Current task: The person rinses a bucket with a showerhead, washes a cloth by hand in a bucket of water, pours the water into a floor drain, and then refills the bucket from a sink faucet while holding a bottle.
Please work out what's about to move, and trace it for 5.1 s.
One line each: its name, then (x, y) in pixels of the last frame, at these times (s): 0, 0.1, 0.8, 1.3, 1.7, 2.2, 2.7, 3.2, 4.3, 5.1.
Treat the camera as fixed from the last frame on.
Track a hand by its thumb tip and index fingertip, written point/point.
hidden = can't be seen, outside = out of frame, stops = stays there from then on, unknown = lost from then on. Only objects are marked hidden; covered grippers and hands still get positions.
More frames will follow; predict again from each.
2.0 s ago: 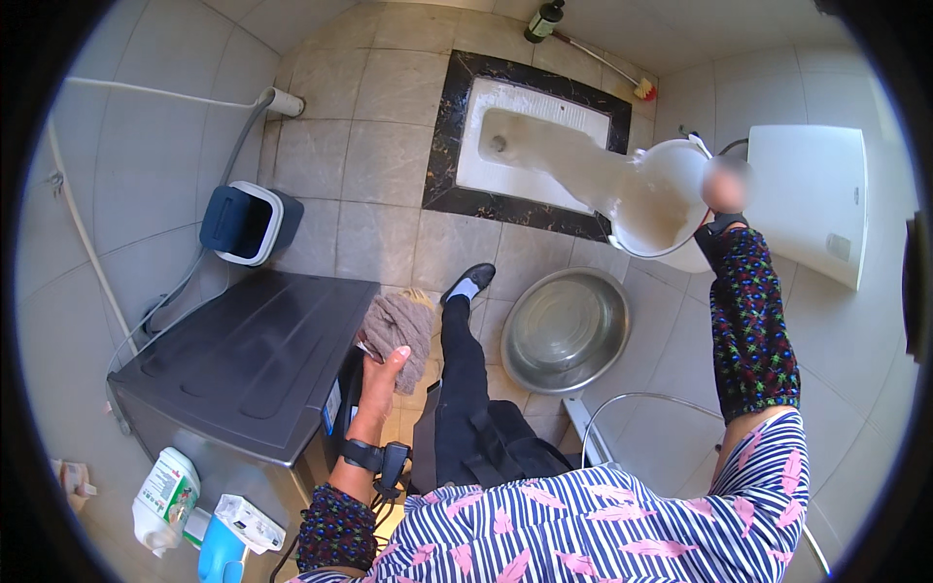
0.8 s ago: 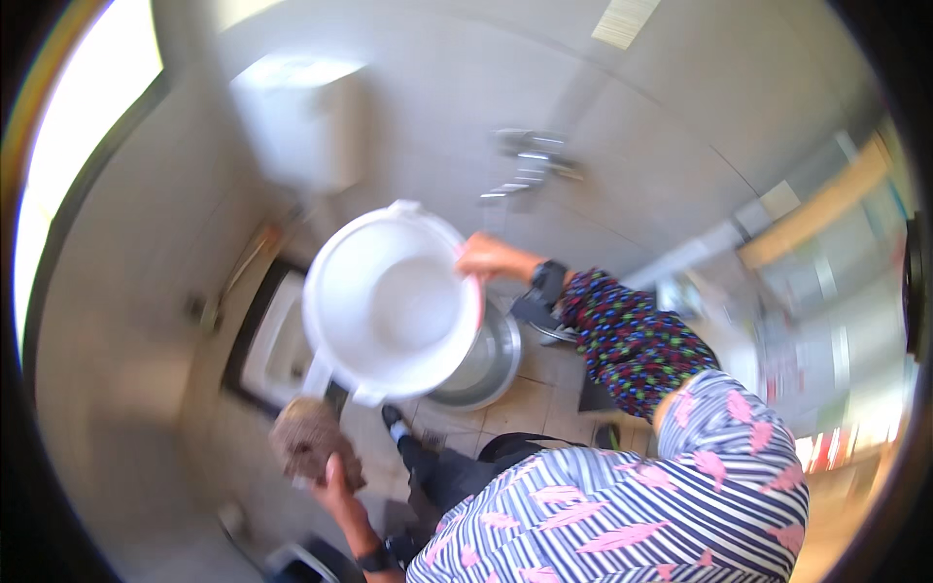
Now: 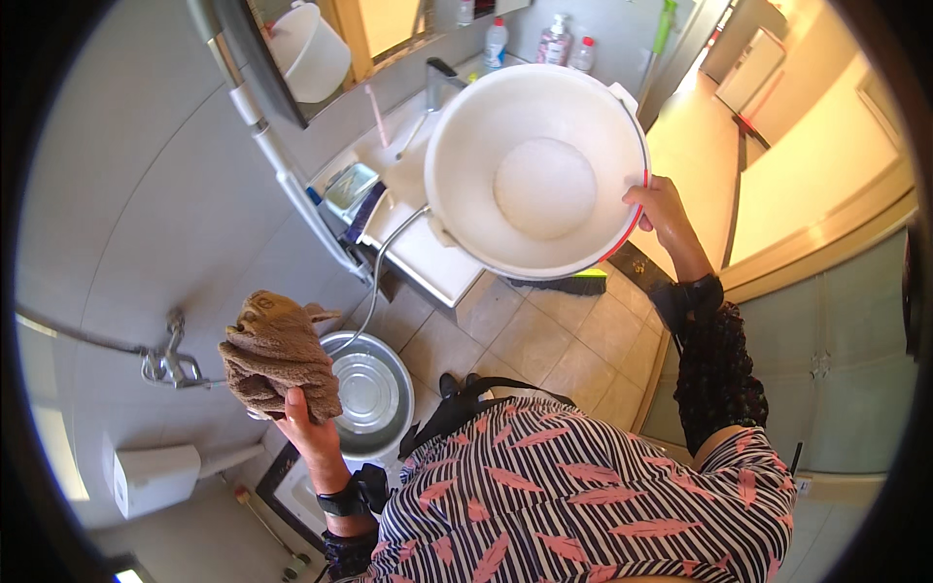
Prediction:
white plastic bucket with red handle: (536, 172) (552, 167) (560, 136) (506, 125) (500, 139) (495, 144) (495, 144) (499, 145) (500, 140) (584, 132)
brown cloth: (277, 357) (293, 356) (405, 312) (448, 274) (468, 268) stops
metal faucet lever: (439, 69) (439, 69) (439, 69) (439, 69) (439, 78) (429, 80) (432, 84) (433, 86) (425, 89) (445, 197)
left hand: (285, 392)/(288, 355) (288, 390)/(295, 351) (434, 344)/(393, 304) (417, 273)/(396, 249) (444, 103)/(436, 108) (429, 92)/(432, 95) (435, 98)/(437, 105) (442, 95)/(448, 105) (441, 85)/(446, 89) (454, 124)/(461, 140)
right hand: (626, 192)/(624, 198) (640, 188)/(640, 194) (623, 92)/(634, 96) (553, 92)/(560, 97) (554, 128)/(562, 134) (548, 136)/(556, 143) (550, 135)/(558, 138) (554, 136)/(562, 140) (555, 125)/(563, 130) (652, 112)/(635, 111)

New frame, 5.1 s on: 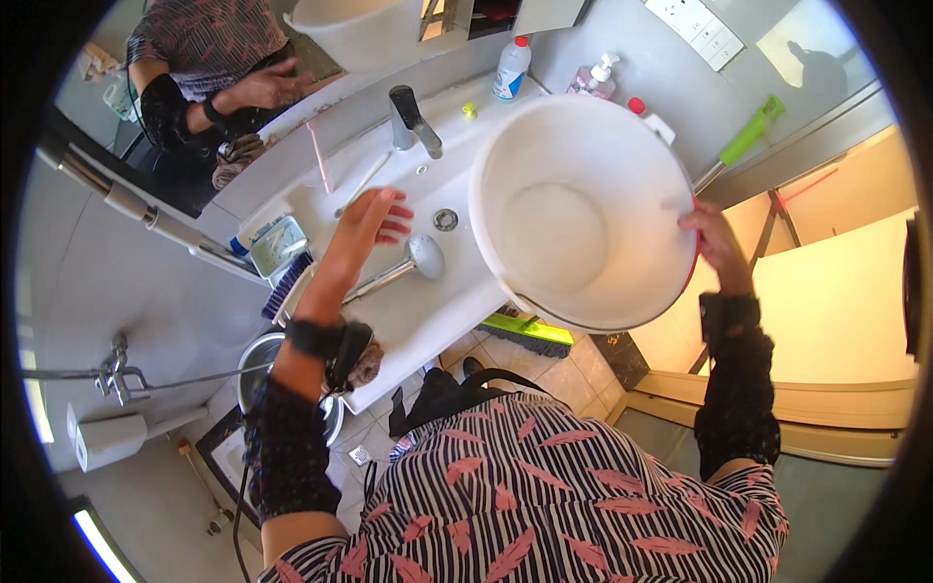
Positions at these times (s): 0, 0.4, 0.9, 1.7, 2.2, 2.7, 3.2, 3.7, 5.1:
white plastic bucket with red handle: (583, 213) (471, 216) (329, 275) (104, 348) (221, 413) (385, 425) (378, 318) (380, 314) (390, 369)
clear plastic bottle with red label: (631, 133) (631, 133) (631, 133) (631, 133) (631, 133) (631, 133) (631, 133) (631, 133) (416, 443)
red bottle cap: (636, 106) (636, 106) (636, 106) (636, 106) (636, 106) (636, 106) (636, 106) (636, 106) (413, 435)
left hand: (386, 191)/(404, 200) (316, 383)/(321, 298) (375, 341)/(363, 344) (158, 421)/(158, 402) (150, 410)/(156, 378) (331, 409)/(337, 398) (330, 329)/(332, 327) (326, 328)/(323, 308) (392, 416)/(424, 407)
right hand: (681, 222)/(662, 208) (609, 256)/(595, 222) (354, 243)/(329, 198) (237, 401)/(234, 381) (293, 497)/(295, 480) (453, 466)/(461, 452) (448, 346)/(450, 343) (442, 337)/(457, 335) (406, 435)/(429, 406)

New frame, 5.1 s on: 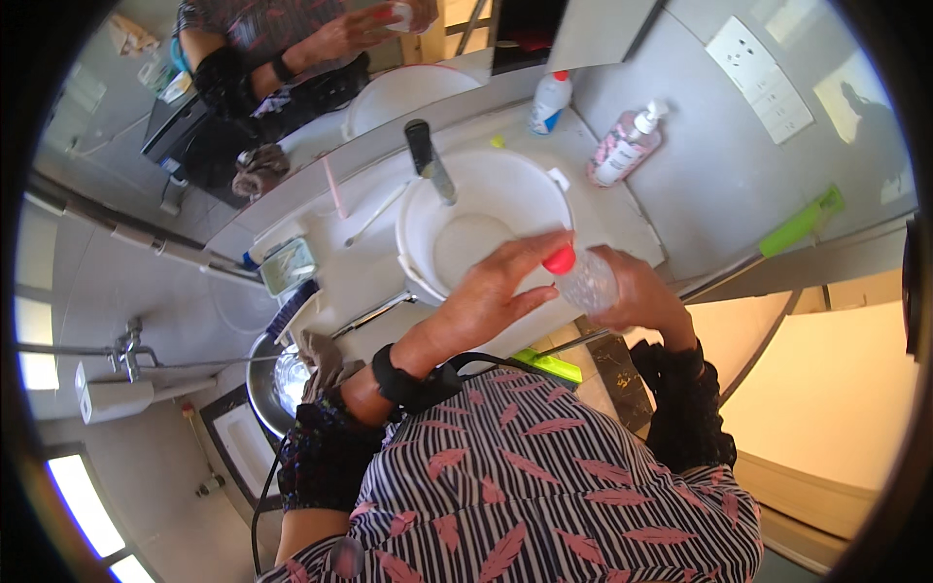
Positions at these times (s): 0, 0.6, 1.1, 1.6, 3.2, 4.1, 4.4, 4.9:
clear plastic bottle with red label: (590, 284) (576, 311) (573, 291) (564, 295) (593, 216) (601, 213) (601, 209) (593, 227)
red bottle cap: (560, 259) (543, 266) (527, 246) (511, 257) (462, 267) (473, 270) (469, 270) (516, 209)
left hand: (540, 288)/(556, 229) (403, 143)/(407, 141) (533, 260)/(540, 236) (523, 252)/(505, 254) (474, 272)/(465, 262) (484, 281)/(475, 270) (477, 277)/(470, 264) (525, 228)/(515, 199)
right hand: (594, 314)/(587, 254) (572, 333)/(574, 277) (570, 316)/(560, 267) (561, 318)/(560, 274) (602, 241)/(595, 200) (609, 240)/(607, 198) (605, 235)/(608, 190) (590, 255)/(599, 203)

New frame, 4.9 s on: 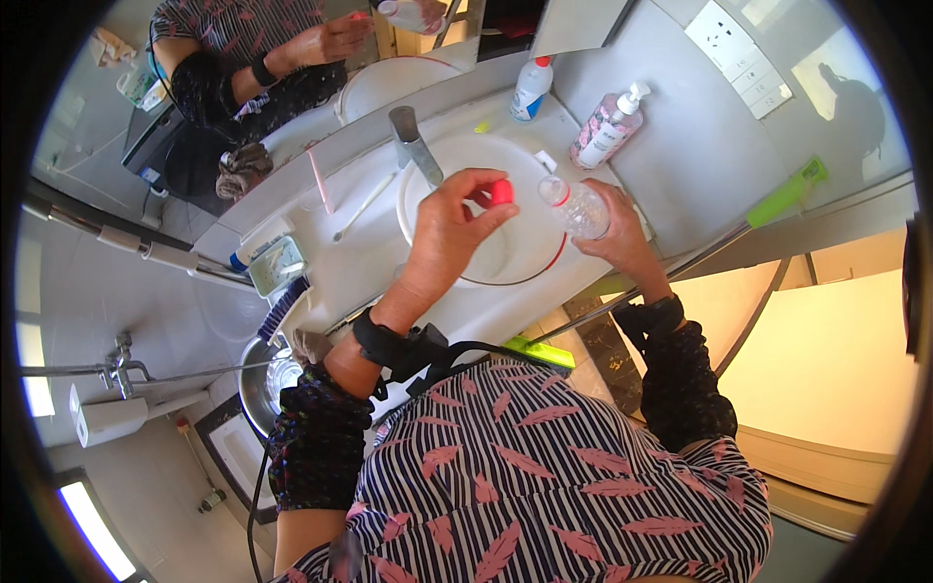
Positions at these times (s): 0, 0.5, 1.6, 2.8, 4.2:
brown cloth: (311, 347) (311, 347) (311, 347) (346, 377) (486, 237)
clear plastic bottle with red label: (583, 211) (587, 223) (615, 241) (658, 212) (645, 195)
red bottle cap: (501, 192) (585, 156) (653, 194) (698, 189) (677, 173)
left hand: (511, 212)/(500, 183) (559, 189)/(546, 167) (597, 220)/(588, 198) (357, 414)/(324, 376) (422, 251)/(387, 218)
right hand: (581, 239)/(588, 185) (577, 259)/(571, 200) (597, 276)/(597, 220) (651, 200)/(671, 186) (578, 250)/(583, 234)

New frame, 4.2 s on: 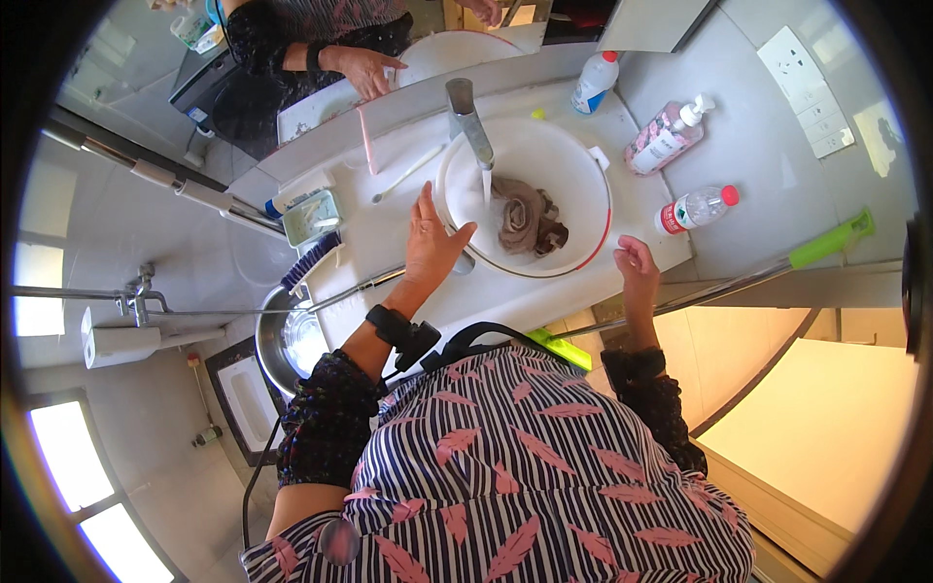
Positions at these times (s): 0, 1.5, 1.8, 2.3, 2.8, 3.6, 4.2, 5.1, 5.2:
white plastic bucket with red handle: (525, 198) (516, 201) (519, 199) (524, 203) (515, 197) (515, 197) (524, 195) (509, 203) (496, 209)
left hand: (464, 222)/(435, 182) (452, 149)/(441, 133) (438, 238)/(426, 222) (428, 298)/(426, 288) (430, 315)/(428, 302) (431, 319)/(431, 308) (437, 296)/(440, 281) (481, 293)/(481, 267) (478, 298)/(476, 272)
right hand: (619, 253)/(627, 238) (567, 251)/(573, 236) (571, 252)/(576, 236) (576, 251)/(588, 240) (565, 260)/(578, 247) (558, 258)/(576, 248) (572, 257)/(587, 240) (561, 264)/(557, 247) (553, 270)/(546, 253)

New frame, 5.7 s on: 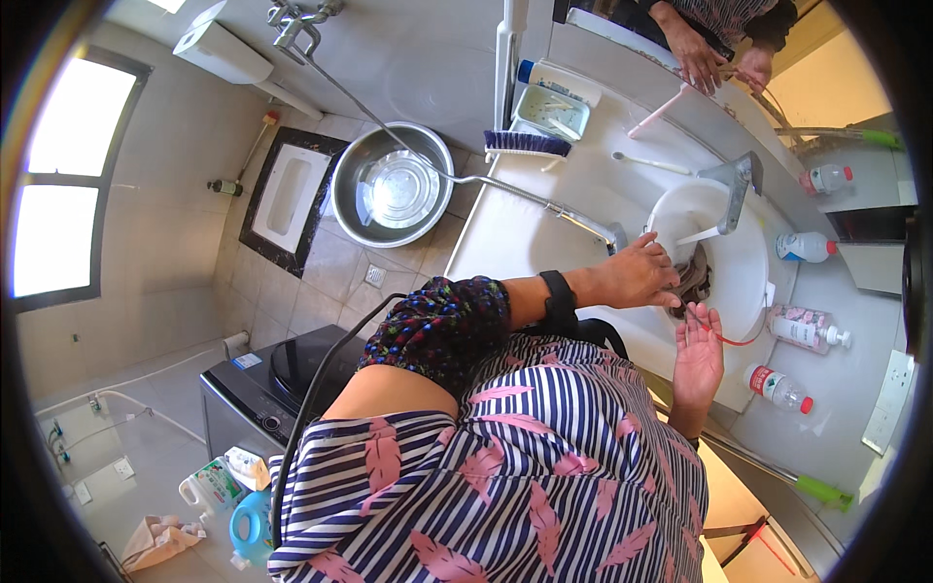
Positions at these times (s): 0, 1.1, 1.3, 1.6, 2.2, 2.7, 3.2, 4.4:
white plastic bucket with red handle: (710, 259) (718, 246) (721, 245) (723, 242) stops
brown cloth: (694, 277) (694, 277) (694, 277) (694, 277) (682, 264) (709, 226) (685, 234) (685, 234)
left hand: (671, 306)/(672, 284) (622, 227)/(628, 217) (679, 212)/(684, 206) (678, 262)/(691, 260) (673, 258)/(683, 253) (716, 233)/(707, 210) (702, 225)/(694, 213) (729, 184)/(730, 175)
right hand: (716, 336)/(712, 309) (700, 308)/(694, 301) (699, 305)/(693, 298) (700, 298)/(693, 290) (704, 293)/(698, 285) (713, 298)/(708, 290) (708, 297)/(702, 290) (709, 299)/(701, 290)

